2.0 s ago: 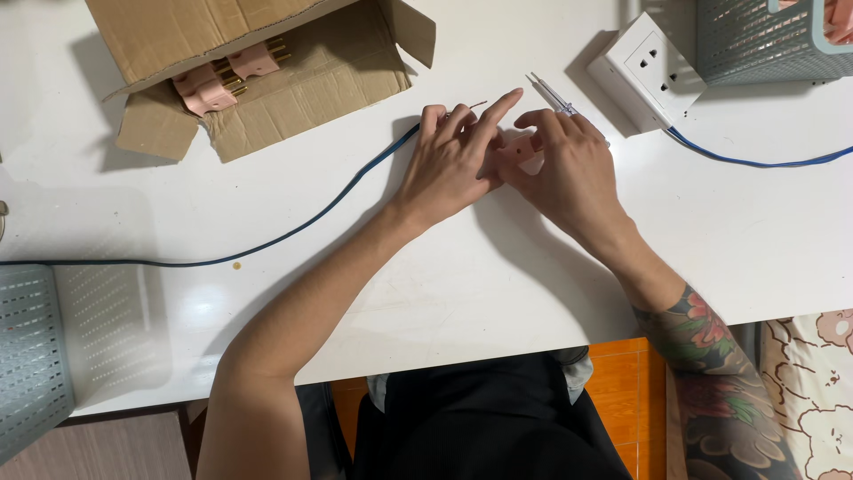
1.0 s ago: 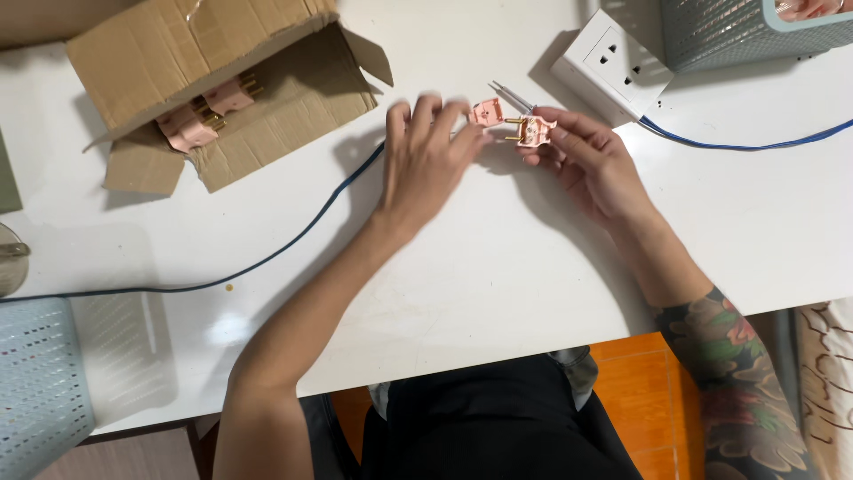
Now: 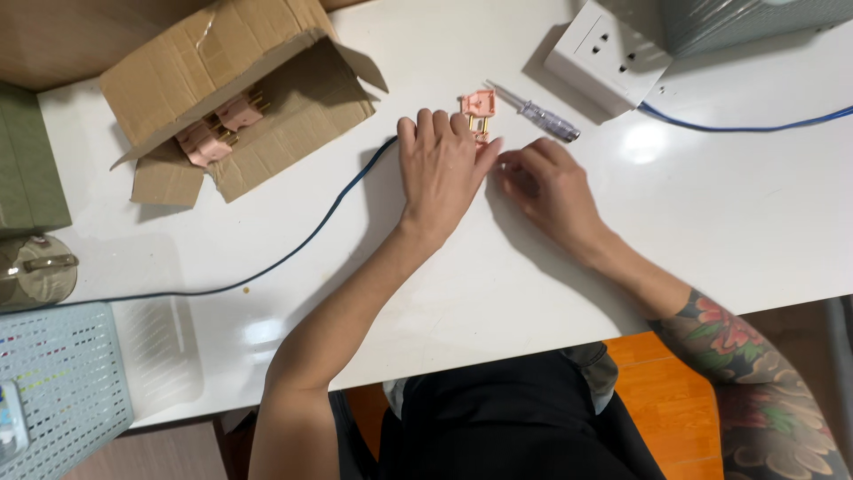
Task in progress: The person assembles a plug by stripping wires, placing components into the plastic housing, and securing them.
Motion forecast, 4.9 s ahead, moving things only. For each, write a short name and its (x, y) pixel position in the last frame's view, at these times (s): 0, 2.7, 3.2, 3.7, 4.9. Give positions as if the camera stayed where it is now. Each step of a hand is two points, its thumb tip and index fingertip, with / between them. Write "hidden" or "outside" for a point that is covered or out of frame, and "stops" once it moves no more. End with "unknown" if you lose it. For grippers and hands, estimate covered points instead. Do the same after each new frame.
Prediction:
pink plug body with brass prongs: (480, 133) (464, 166) stops
clear-handled screwdriver: (536, 115) (518, 131) (515, 135) (517, 138) (470, 139)
left hand: (501, 138)/(457, 137) (476, 191)/(454, 162) (466, 170)/(448, 154) (462, 166)/(445, 160) (467, 166)/(457, 156)
right hand: (506, 178)/(506, 160) (521, 136)/(533, 71) (524, 139)/(536, 78) (528, 140)/(540, 79) (486, 132)/(470, 117)

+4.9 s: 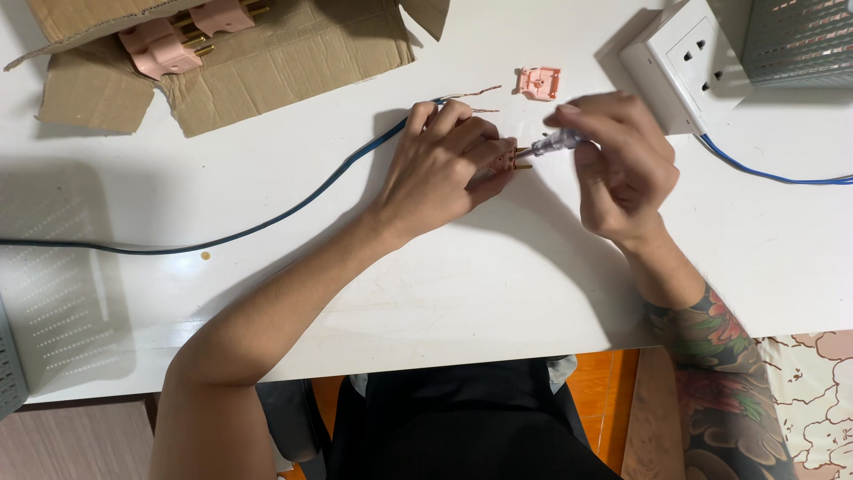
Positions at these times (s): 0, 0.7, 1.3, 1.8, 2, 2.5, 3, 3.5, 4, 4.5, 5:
clear-handled screwdriver: (549, 145) (558, 156) (652, 138) (718, 118) (692, 120) (623, 120) (629, 127) stops
blue cable with stripped ends: (253, 229) (253, 229) (253, 229) (253, 229) (253, 229) (255, 228) (254, 241) (249, 251) stops
left hand: (516, 164)/(506, 150) (515, 164)/(509, 150) (524, 166)/(520, 149) (547, 137)/(555, 118) (553, 135)/(551, 97) (489, 113)/(466, 115) (479, 143)/(465, 150) (491, 201)/(476, 213) (491, 207)/(474, 216) (491, 207)/(476, 222) (492, 215)/(474, 224)
right hand: (581, 146)/(562, 120) (576, 153)/(547, 138) (624, 126)/(625, 97) (716, 104)/(729, 84) (680, 125)/(693, 109) (620, 141)/(632, 115) (545, 134)/(552, 114) (507, 196)/(512, 189) (515, 195)/(518, 191) (518, 198)/(522, 175) (512, 207)/(519, 205)

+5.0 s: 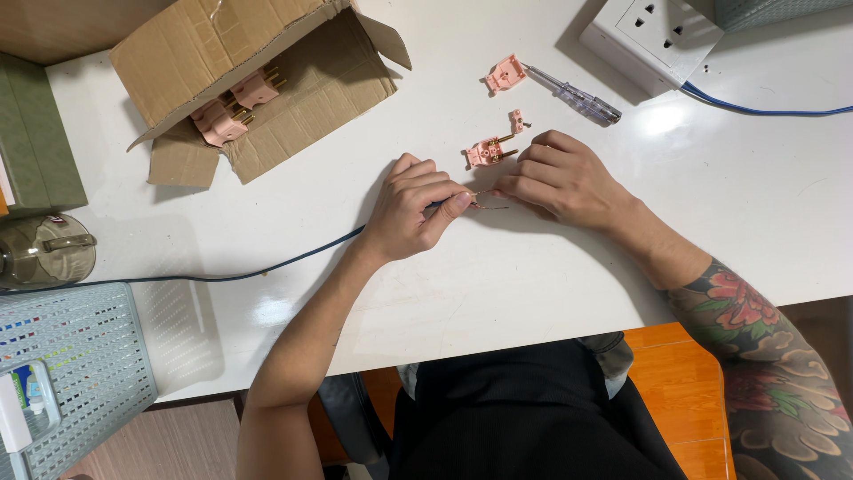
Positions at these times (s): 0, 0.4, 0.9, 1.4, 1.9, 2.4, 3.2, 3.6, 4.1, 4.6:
left hand: (472, 196)/(465, 209) (471, 194)/(466, 210) (469, 187)/(471, 203) (504, 194)/(474, 157) (488, 162)/(472, 161) (488, 156)/(468, 162) (483, 159)/(468, 173) (485, 173)/(479, 174) (487, 185)/(485, 185) (489, 173)/(486, 183)
right hand: (496, 189)/(505, 186) (508, 182)/(527, 187) (504, 188)/(501, 177) (507, 136)/(498, 120) (507, 133)/(501, 134) (510, 135)/(502, 132) (500, 154)/(493, 149) (499, 167)/(497, 157) (512, 165)/(505, 154) (511, 165)/(506, 152)

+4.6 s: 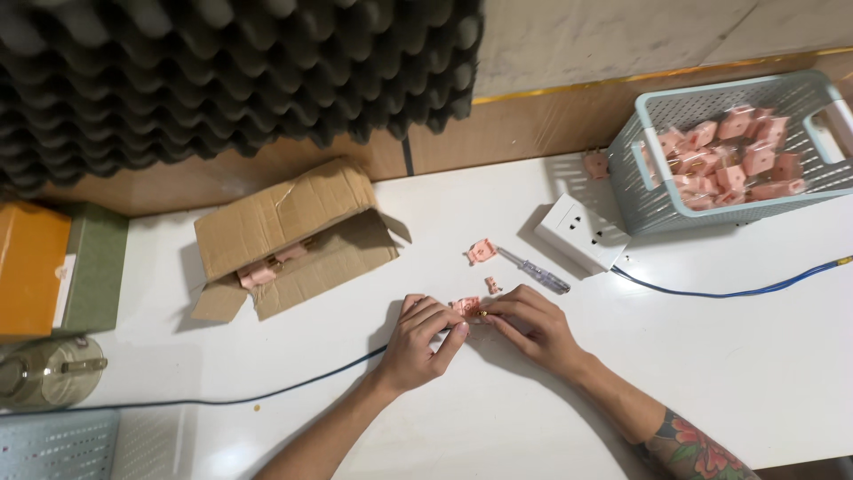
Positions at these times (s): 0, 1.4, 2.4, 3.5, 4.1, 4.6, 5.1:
left hand: (466, 323)/(464, 331) (473, 343)/(463, 349) (478, 339)/(470, 344) (475, 330)/(463, 339) stops

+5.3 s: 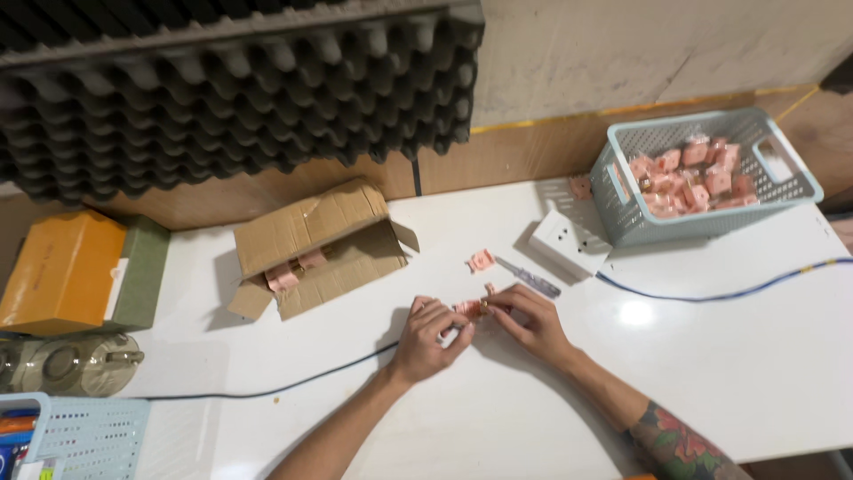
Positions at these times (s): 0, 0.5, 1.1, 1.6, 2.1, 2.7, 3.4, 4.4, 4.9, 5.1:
left hand: (474, 324)/(465, 329) (474, 324)/(468, 329) (474, 323)/(467, 328) (468, 312)/(469, 317) (476, 324)/(468, 323) (473, 328)/(466, 329) (472, 329)/(466, 329) (474, 326)/(467, 329) (460, 306)/(458, 309) (458, 303)/(457, 306)

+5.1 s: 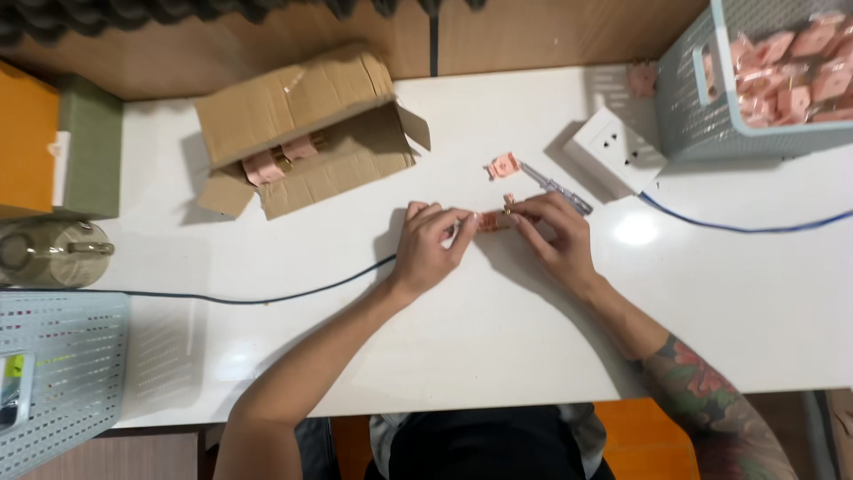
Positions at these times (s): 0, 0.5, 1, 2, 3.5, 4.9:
blue cable with stripped ends: (296, 295) (301, 292) (304, 295) (296, 303) (287, 318) (291, 317)
left hand: (477, 219)/(475, 221) (476, 214)/(475, 221) (499, 235)/(499, 221) (498, 243)/(494, 231) (492, 235)/(503, 242) (490, 232)/(499, 245)
right hand: (511, 214)/(510, 203) (511, 217)/(509, 209) (507, 226)/(503, 218) (508, 233)/(502, 223) (515, 229)/(505, 220) (515, 231)/(504, 221)

